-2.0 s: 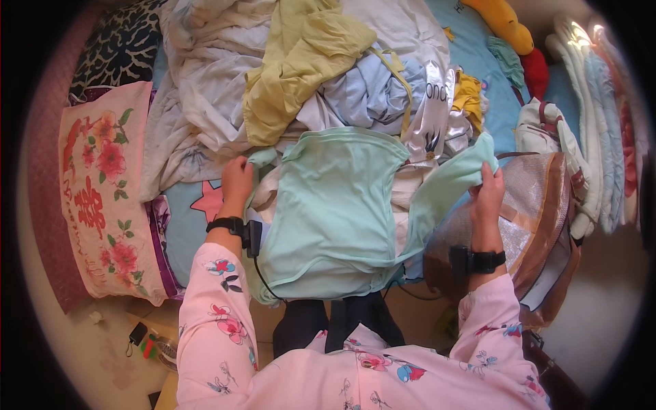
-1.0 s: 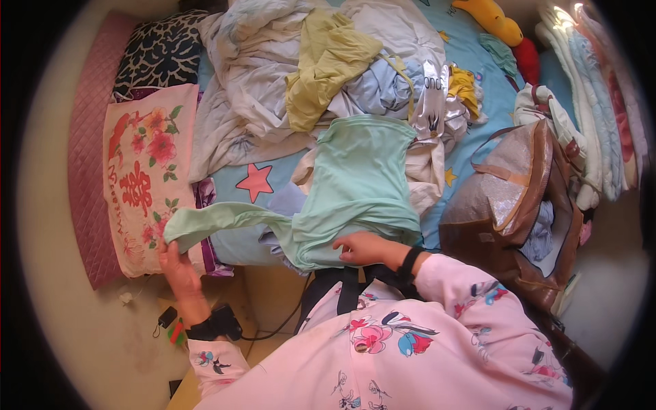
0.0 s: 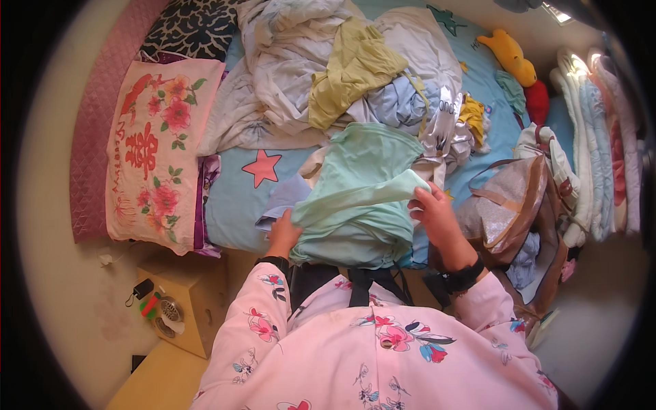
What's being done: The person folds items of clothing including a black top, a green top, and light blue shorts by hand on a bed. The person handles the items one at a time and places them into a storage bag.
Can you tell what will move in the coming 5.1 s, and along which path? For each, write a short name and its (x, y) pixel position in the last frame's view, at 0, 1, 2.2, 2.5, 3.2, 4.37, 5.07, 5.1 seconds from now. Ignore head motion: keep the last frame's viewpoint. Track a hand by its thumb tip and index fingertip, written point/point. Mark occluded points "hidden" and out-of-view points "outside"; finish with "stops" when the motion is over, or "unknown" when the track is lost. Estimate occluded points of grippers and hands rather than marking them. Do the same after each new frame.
mint green long-sleeved top: (361, 197) (349, 203) (363, 201) (365, 180) (362, 183) (377, 160) (392, 197) (396, 205)
left hand: (289, 226)/(282, 210) (285, 245)/(274, 245) (281, 221)/(288, 216) (294, 165)/(290, 165) (316, 187)/(315, 200) (358, 194)/(362, 185) (374, 221)/(368, 169) (378, 231)/(382, 178)
right hand: (411, 188)/(405, 184) (391, 266)/(394, 264) (411, 246)/(403, 241) (429, 190)/(420, 188) (394, 212)/(391, 219) (367, 201)/(368, 187) (404, 208)/(401, 190) (403, 216)/(399, 199)

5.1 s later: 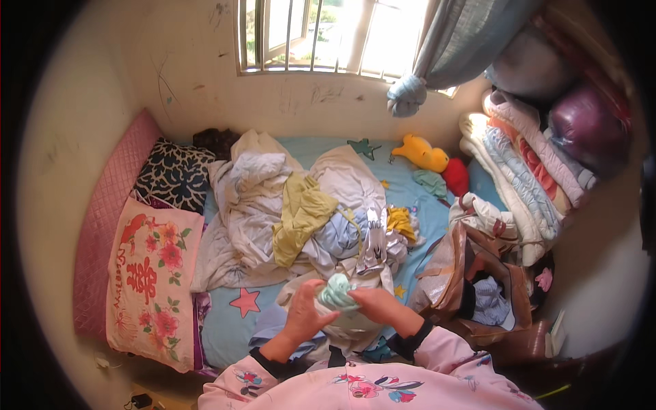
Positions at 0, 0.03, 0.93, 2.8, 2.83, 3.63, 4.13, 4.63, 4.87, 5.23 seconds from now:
mint green long-sleeved top: (337, 293) (341, 299) (350, 349) (501, 302) (500, 300) (473, 261) (459, 257) (494, 275) (471, 264) (474, 256)
left hand: (329, 311)/(314, 278) (334, 316)/(324, 281) (321, 335)/(329, 325) (326, 329)/(329, 315) (327, 330)/(331, 316) (348, 362)/(330, 338) (350, 366)/(330, 345) (346, 355)/(331, 340) (339, 352)/(324, 340) (328, 365)/(316, 355)
right hand: (350, 299)/(343, 288) (351, 304)/(344, 294) (371, 335)/(364, 324) (495, 298)/(489, 295) (495, 296)/(489, 293) (476, 249)/(475, 251) (448, 250)/(448, 249) (492, 281)/(485, 281) (462, 258)/(457, 264) (435, 257)/(437, 243)

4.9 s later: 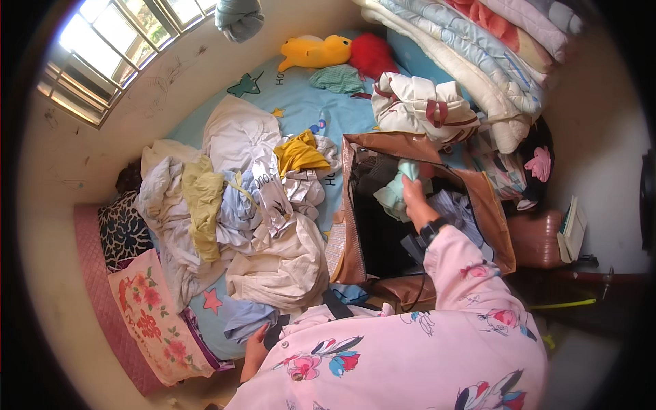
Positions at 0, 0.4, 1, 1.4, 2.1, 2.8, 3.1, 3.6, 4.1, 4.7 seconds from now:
mint green long-sleeved top: (396, 191) (397, 180) (389, 173) (392, 170) hidden hidden hidden hidden (380, 222) (380, 222)
light blue shorts: (247, 318) (247, 318) (247, 318) (247, 318) (247, 318) (249, 313) (228, 311) (123, 351) (152, 295) (185, 302)
left hand: (272, 335)/(261, 323) (272, 346)/(264, 336) (267, 357)/(263, 348) (269, 350)/(264, 340) (262, 337)/(261, 331) (261, 332)/(252, 335) (241, 303)/(244, 309) (177, 404)/(178, 392) (88, 298)/(85, 272) (179, 328)/(185, 301)
right hand: (396, 172)/(396, 179) (356, 183)/(352, 164) (363, 185)/(364, 171) (375, 195)/(375, 182) (326, 257)/(318, 244) (297, 346)/(295, 337) (285, 341)/(282, 330) (244, 296)/(236, 274) (208, 297)/(203, 285) (191, 259)/(175, 264)

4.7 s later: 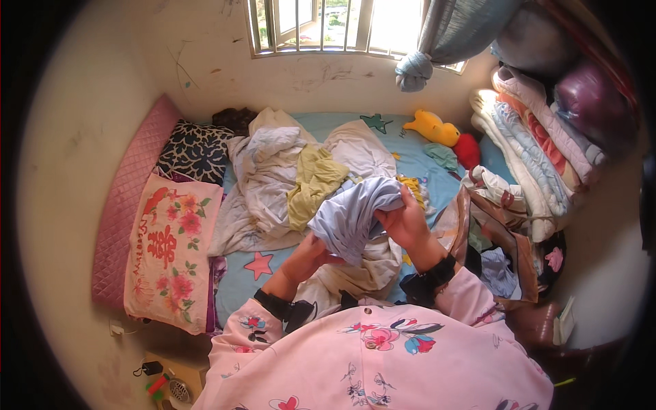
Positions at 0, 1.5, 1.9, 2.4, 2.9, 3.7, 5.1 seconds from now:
light blue shorts: (352, 216) (359, 255) (363, 258) (349, 247) (326, 102) (347, 152) (357, 231)
left hand: (323, 236)/(336, 221) (352, 299)/(345, 251) (342, 307)/(357, 289) (310, 206)/(313, 208) outside (278, 42)/(280, 32) (279, 217)/(284, 195)
right hand: (397, 184)/(377, 181) (398, 230)/(394, 215) (418, 247)/(408, 233) (412, 266)/(407, 244) unknown

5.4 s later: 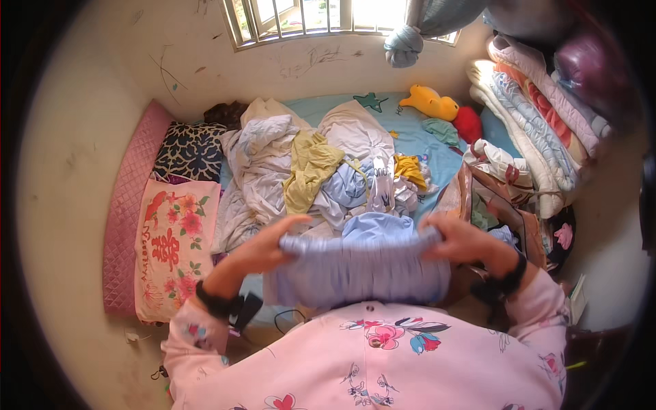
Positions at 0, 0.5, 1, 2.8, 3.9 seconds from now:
light blue shorts: (359, 264) (369, 76) (348, 207) (408, 251) (393, 265)
left hand: (290, 251)/(302, 219) (232, 17)/outside (298, 287)/(310, 278) (286, 280)/(365, 228) (378, 254)/(389, 245)
right hand: (422, 252)/(418, 234) (498, 32)/(495, 18) (402, 278)/(396, 271) (499, 204)/(497, 194) (389, 228)/(389, 214)

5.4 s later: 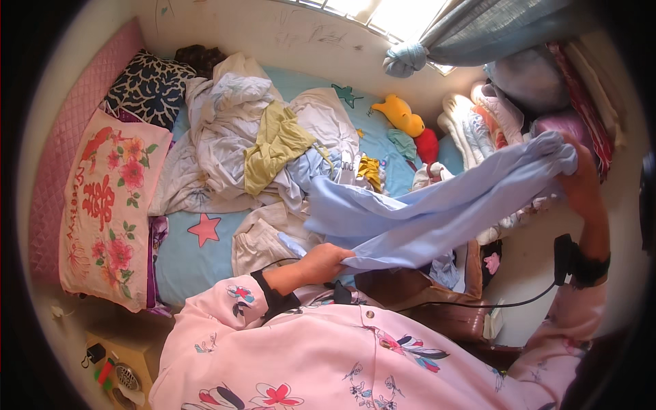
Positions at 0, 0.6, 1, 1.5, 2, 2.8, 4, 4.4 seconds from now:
light blue shorts: (436, 210) (457, 217) (438, 213) (439, 202) (489, 230) (321, 239) (350, 231) (342, 270)
left hand: (340, 263)/(351, 258) (338, 247)/(345, 239) (322, 215)/(315, 211) (286, 226)/(292, 204) (336, 279)/(346, 264) (288, 214)/(309, 202) (261, 187)/(268, 194) (272, 277)/(273, 275)
right hand: (547, 167)/(549, 134) (583, 196)/(588, 158) (575, 183)/(578, 162) (560, 179)/(569, 153) (574, 190)/(585, 154) (352, 249)/(332, 254) (405, 241)/(395, 230) (384, 277)/(373, 271)

